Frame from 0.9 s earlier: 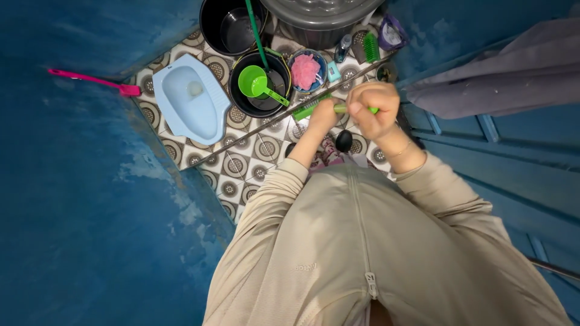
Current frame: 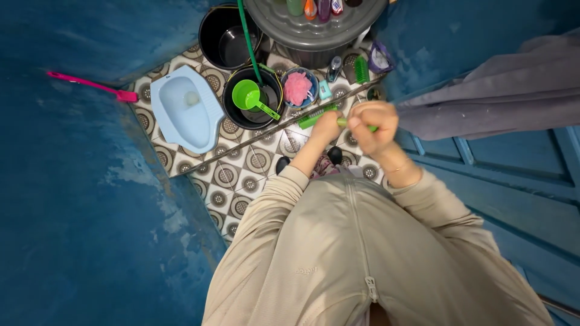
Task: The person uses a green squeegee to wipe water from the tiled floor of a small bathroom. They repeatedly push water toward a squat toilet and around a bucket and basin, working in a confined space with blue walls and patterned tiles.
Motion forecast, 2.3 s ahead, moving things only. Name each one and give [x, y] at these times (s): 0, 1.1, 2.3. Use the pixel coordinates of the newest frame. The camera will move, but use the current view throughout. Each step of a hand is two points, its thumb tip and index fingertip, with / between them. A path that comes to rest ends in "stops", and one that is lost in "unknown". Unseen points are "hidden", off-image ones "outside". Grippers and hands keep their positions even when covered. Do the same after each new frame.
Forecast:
green long-handled squeegee: [342, 122] [357, 114] [353, 122]
left hand: [344, 127]/[342, 123] [358, 121]/[359, 111] [351, 129]/[355, 120]
right hand: [348, 113]/[360, 137] [378, 108]/[391, 137] [371, 124]/[383, 147]

